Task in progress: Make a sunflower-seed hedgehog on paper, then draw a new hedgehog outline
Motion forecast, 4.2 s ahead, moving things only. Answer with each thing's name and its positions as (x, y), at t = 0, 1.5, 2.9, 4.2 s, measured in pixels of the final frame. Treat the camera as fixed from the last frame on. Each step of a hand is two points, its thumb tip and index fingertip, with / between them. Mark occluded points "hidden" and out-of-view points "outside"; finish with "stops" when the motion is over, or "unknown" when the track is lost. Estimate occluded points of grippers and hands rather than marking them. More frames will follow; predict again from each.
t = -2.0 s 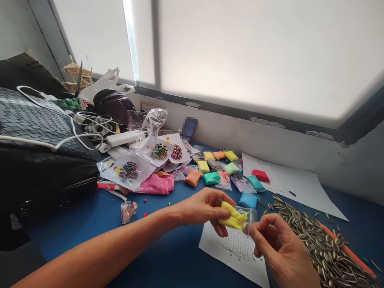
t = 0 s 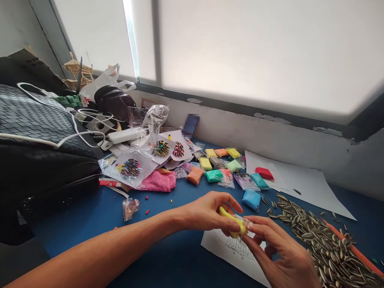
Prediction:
yellow clay in clear plastic bag: (234, 222) (228, 211) (197, 186) (197, 186)
small piece of yellow clay: hidden (257, 235) (255, 224) (262, 222)
paper with hedgehog outline: (236, 249) (236, 249) (238, 235) hidden
left hand: (255, 233)/(241, 218) (238, 212)/(234, 215) (214, 216)/(220, 208) unknown
right hand: (243, 238)/(237, 228) (249, 232)/(251, 239) (253, 222)/(254, 232) (260, 223)/(258, 228)

